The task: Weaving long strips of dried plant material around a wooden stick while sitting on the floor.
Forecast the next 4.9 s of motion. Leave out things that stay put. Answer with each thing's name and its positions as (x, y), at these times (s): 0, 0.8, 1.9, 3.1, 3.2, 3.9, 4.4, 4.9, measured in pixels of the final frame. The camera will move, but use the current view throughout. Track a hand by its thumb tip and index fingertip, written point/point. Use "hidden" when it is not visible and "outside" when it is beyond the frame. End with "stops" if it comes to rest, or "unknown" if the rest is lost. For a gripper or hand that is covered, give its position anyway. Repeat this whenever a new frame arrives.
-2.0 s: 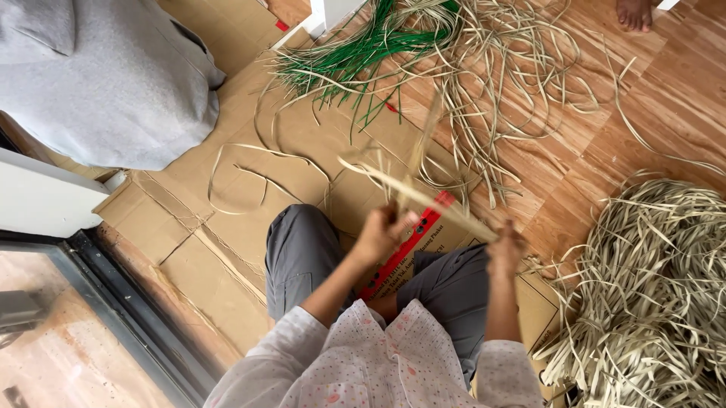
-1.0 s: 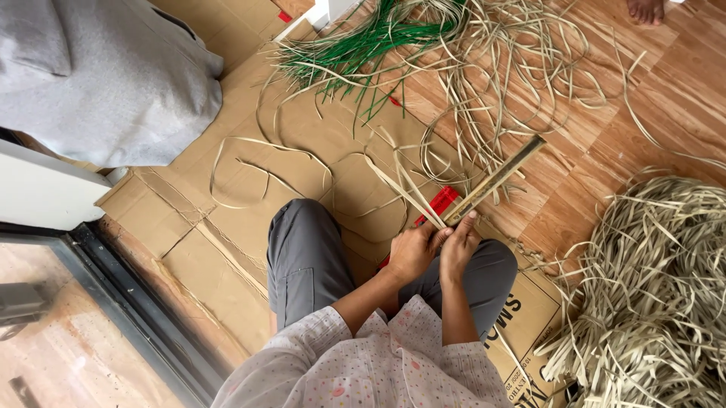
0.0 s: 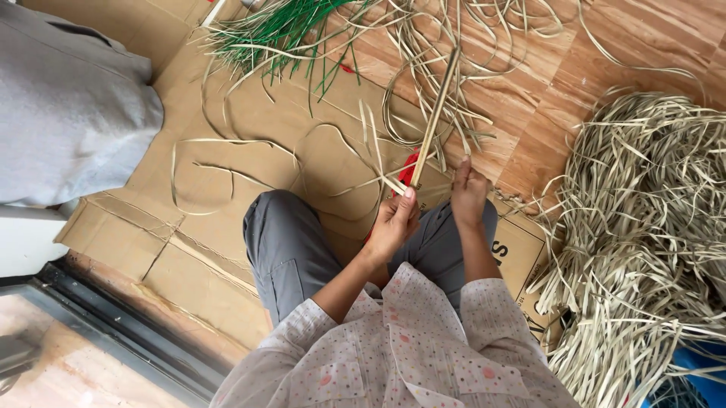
flat bamboo stick: (431, 129) (411, 118) (432, 104) (445, 115) (449, 114) (420, 116) (386, 109) (383, 100)
long folded dried leaf strip: (395, 185) (447, 181) (400, 168) (400, 169) (402, 172) (425, 172) (417, 165) (428, 169)
left hand: (409, 189)/(403, 225) (385, 169)/(388, 205) (412, 171)/(413, 194) (429, 169)/(426, 195) (431, 172)/(428, 199) (400, 163)/(404, 201) (372, 155)/(381, 190) (363, 154)/(366, 188)
right hand: (466, 159)/(453, 184) (580, 159)/(562, 190) (426, 169)/(419, 175) (439, 171)/(432, 180) (443, 170)/(437, 181) (515, 161)/(507, 173) (549, 163)/(542, 175) (594, 181)/(606, 176)

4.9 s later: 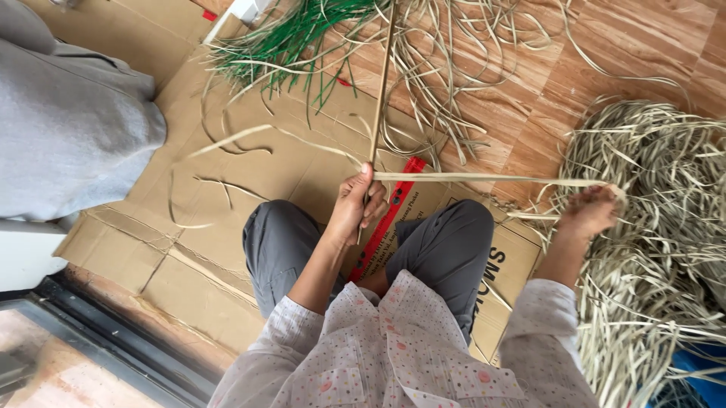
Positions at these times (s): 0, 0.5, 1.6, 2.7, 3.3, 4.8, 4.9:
flat bamboo stick: (379, 111) (413, 121) (389, 120) (394, 125) (422, 134) (363, 117) (353, 115)
long folded dried leaf strip: (425, 177) (385, 176) (429, 183) (371, 179) (373, 189) (424, 158) (428, 158)
left hand: (361, 163)/(365, 196) (402, 178)/(393, 205) (375, 189)/(381, 223) (390, 181)/(393, 212) (398, 196)/(383, 218) (359, 193)/(369, 220) (352, 192)/(362, 221)
right hand: (590, 186)/(601, 181) (408, 177)/(402, 187) (534, 147)/(526, 161) (423, 195)/(388, 188) (405, 180)/(400, 181) (478, 129)/(471, 125) (486, 131)/(479, 127)

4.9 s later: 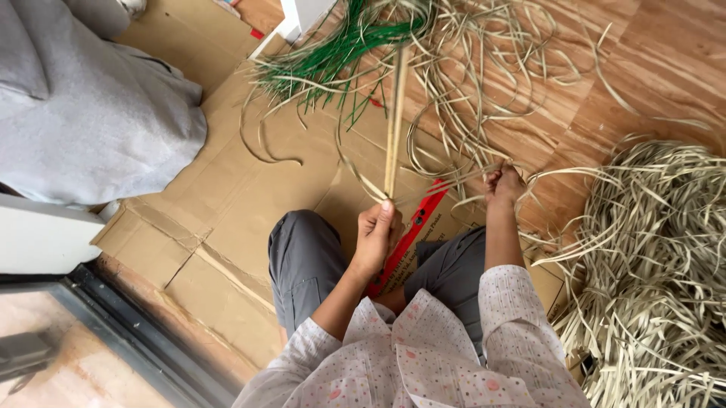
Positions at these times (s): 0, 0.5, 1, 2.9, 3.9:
flat bamboo stick: (395, 130) (356, 136) (331, 152) (411, 108) (424, 164)
long folded dried leaf strip: (454, 181) (477, 192) (498, 202) hidden outside
left hand: (385, 201)/(390, 230) (355, 189)/(364, 223) (316, 191)/(321, 218) (427, 146)/(428, 144) (407, 178)/(408, 185)
right hand: (509, 165)/(503, 160) (588, 187)/(581, 186) (668, 214)/(667, 212) outside outside

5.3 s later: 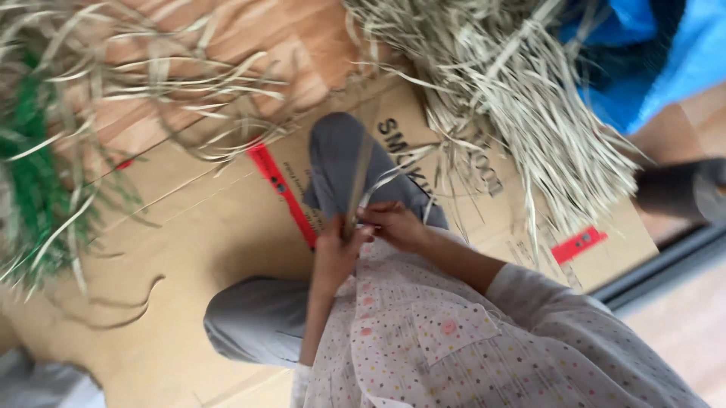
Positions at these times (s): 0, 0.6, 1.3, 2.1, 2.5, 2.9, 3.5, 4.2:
flat bamboo stick: (361, 170) (315, 176) outside (85, 274) (163, 189) outside (62, 343) (161, 229)
long folded dried leaf strip: (397, 172) (415, 144) (257, 290) (136, 391) (309, 172) (204, 243) (156, 270) (79, 312)
left hand: (363, 229)/(346, 228) (338, 219)/(324, 226) outside outside (225, 222)/(227, 213) (9, 404)/(33, 397) unknown
right hand: (364, 215)/(366, 221) (335, 237)/(351, 250) unknown

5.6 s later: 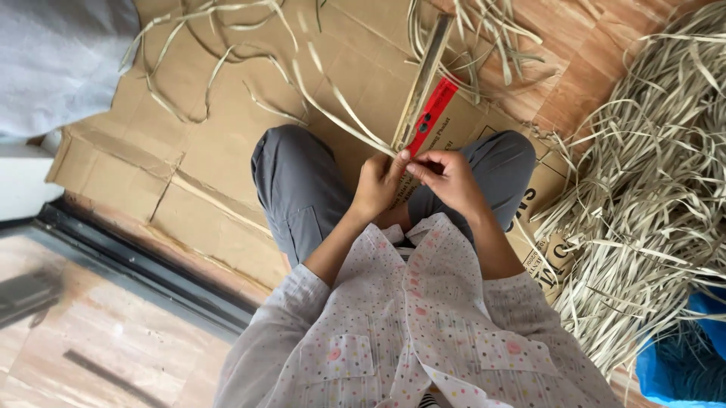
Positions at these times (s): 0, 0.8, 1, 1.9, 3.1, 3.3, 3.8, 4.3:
flat bamboo stick: (419, 93) (490, 78) (479, 80) (429, 72) (463, 81) (460, 94) (466, 76) (422, 79)
long folded dried leaf strip: (318, 96) (330, 67) (346, 74) (316, 76) (354, 78) (353, 59) (349, 69) (338, 83)
left hand: (408, 155)/(398, 175) (456, 140)/(443, 164) (447, 139)/(438, 169) (439, 148)/(405, 154) (463, 160)/(426, 154) (456, 167)/(416, 153) (437, 132)/(427, 161) (430, 138)/(406, 152)
right hand: (410, 164)/(413, 168) (464, 111)/(449, 129) (456, 109)/(443, 135) (449, 90)/(436, 115) (466, 86)/(453, 121) (468, 97)/(453, 121) (446, 96)/(432, 122) (455, 88)/(440, 117)

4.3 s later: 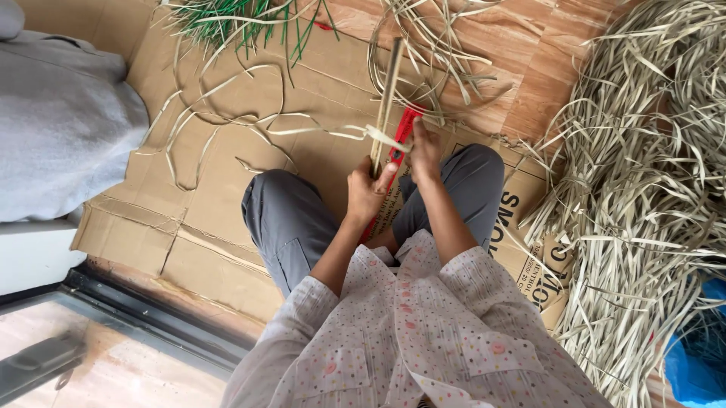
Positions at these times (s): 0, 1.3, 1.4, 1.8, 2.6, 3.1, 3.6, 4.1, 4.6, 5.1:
flat bamboo stick: (383, 113) (346, 93) (373, 96) (388, 88) (474, 170) (329, 82) (371, 85) (427, 114) (381, 102) (318, 108)
long folded dried leaf strip: (312, 127) (314, 132) (317, 136) (317, 137) (328, 91) (291, 116) (303, 126) (310, 113) (334, 138) (374, 151)
left hand: (399, 165)/(381, 180) (358, 141)/(369, 167) (376, 143)/(382, 168) (385, 144)/(385, 171) (422, 200)/(399, 203) (334, 145)/(340, 181) (378, 142)/(384, 165) (404, 172)/(398, 200) (373, 171)/(376, 204) (324, 186)/(314, 212)
right hand: (420, 116)/(410, 144) (407, 136)/(406, 135) (399, 138)/(398, 138) (393, 139)/(389, 140) (410, 122)/(414, 122) (438, 105)/(417, 108) (390, 140)/(384, 142) (411, 132)/(407, 138) (469, 113)/(463, 116) (461, 81)/(446, 84)

